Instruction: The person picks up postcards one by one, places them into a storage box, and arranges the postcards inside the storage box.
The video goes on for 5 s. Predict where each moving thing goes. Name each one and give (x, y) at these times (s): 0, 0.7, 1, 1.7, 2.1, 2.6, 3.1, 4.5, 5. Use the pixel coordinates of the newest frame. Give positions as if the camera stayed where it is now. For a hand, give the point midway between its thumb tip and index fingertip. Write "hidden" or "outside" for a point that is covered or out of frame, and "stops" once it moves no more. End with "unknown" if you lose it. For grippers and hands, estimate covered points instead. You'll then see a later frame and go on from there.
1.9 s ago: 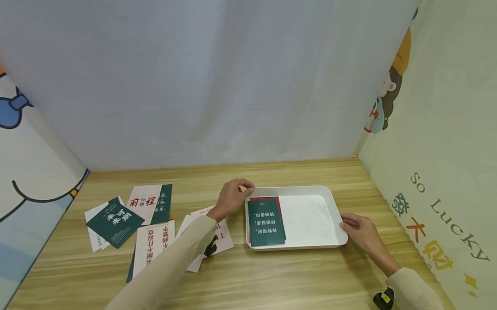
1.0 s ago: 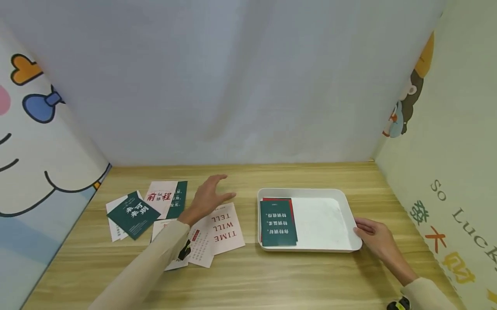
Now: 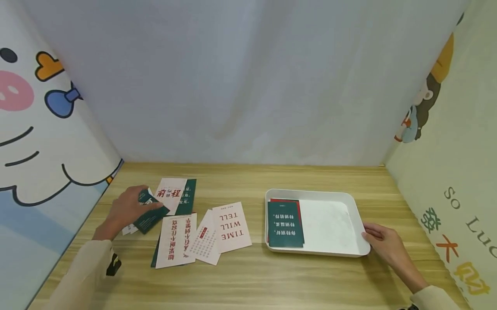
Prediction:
dark green postcard with large white Chinese characters: (148, 211) (146, 210) (144, 211) (147, 211) (148, 205) (150, 200) (153, 200) (195, 185) (217, 193)
left hand: (157, 194) (139, 207) (131, 202) (131, 206) (131, 195) (134, 186) (134, 186) (174, 175) (195, 177)

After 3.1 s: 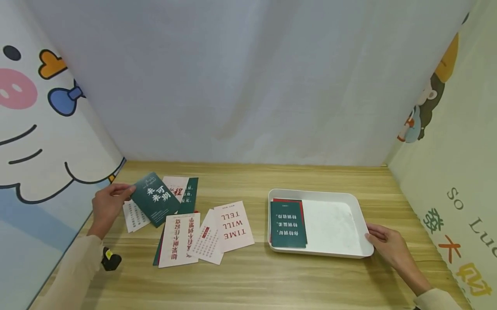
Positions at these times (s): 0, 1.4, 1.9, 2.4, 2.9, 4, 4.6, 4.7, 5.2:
dark green postcard with large white Chinese characters: (155, 199) (198, 184) (220, 192) (244, 201) (261, 208) (279, 213) (284, 218) stops
left hand: (136, 184) (177, 174) (197, 176) (221, 182) (239, 186) (261, 188) (269, 192) (271, 192) (273, 195)

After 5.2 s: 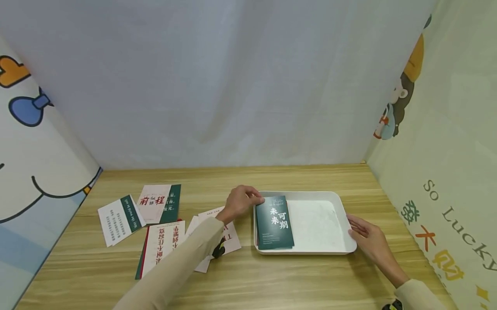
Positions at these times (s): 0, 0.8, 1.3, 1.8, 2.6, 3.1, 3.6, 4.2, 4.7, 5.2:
pink TIME WILL TELL postcard: (228, 236) (228, 236) (228, 236) (228, 236) (228, 236) (218, 230) (217, 228) (218, 227) (223, 223) (226, 214)
left hand: (258, 197) (262, 193) (235, 186) (206, 201) (208, 214) (210, 209) (208, 202) (209, 201) (211, 198) (210, 192)

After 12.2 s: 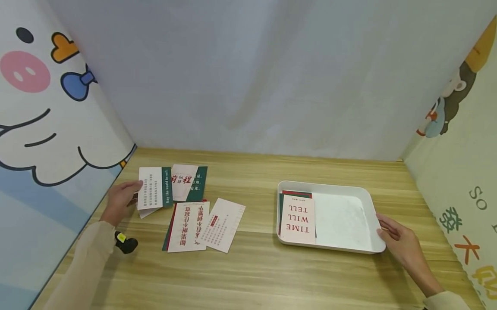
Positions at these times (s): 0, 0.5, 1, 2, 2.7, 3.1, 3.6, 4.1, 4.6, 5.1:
white postcard with a green stripe: (155, 188) (179, 177) (194, 174) (217, 177) (234, 181) (242, 182) (256, 187) (276, 197) (288, 204) (293, 209)
left hand: (144, 181) (167, 169) (183, 165) (204, 167) (221, 170) (228, 171) (242, 177) (262, 184) (275, 190) (279, 193)

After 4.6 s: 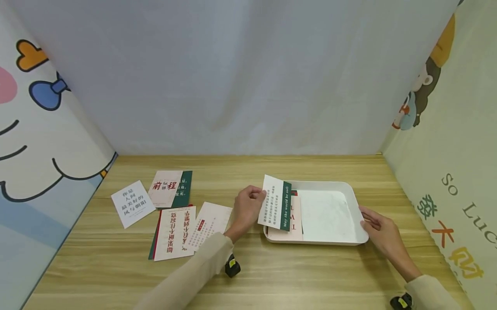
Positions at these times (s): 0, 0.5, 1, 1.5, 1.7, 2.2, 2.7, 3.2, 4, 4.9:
white postcard with a green stripe: (275, 203) (281, 208) (284, 212) stops
left hand: (261, 190) (266, 193) (264, 192) (232, 189) (213, 183) (166, 179) (130, 190) (122, 197) (122, 196) (129, 198)

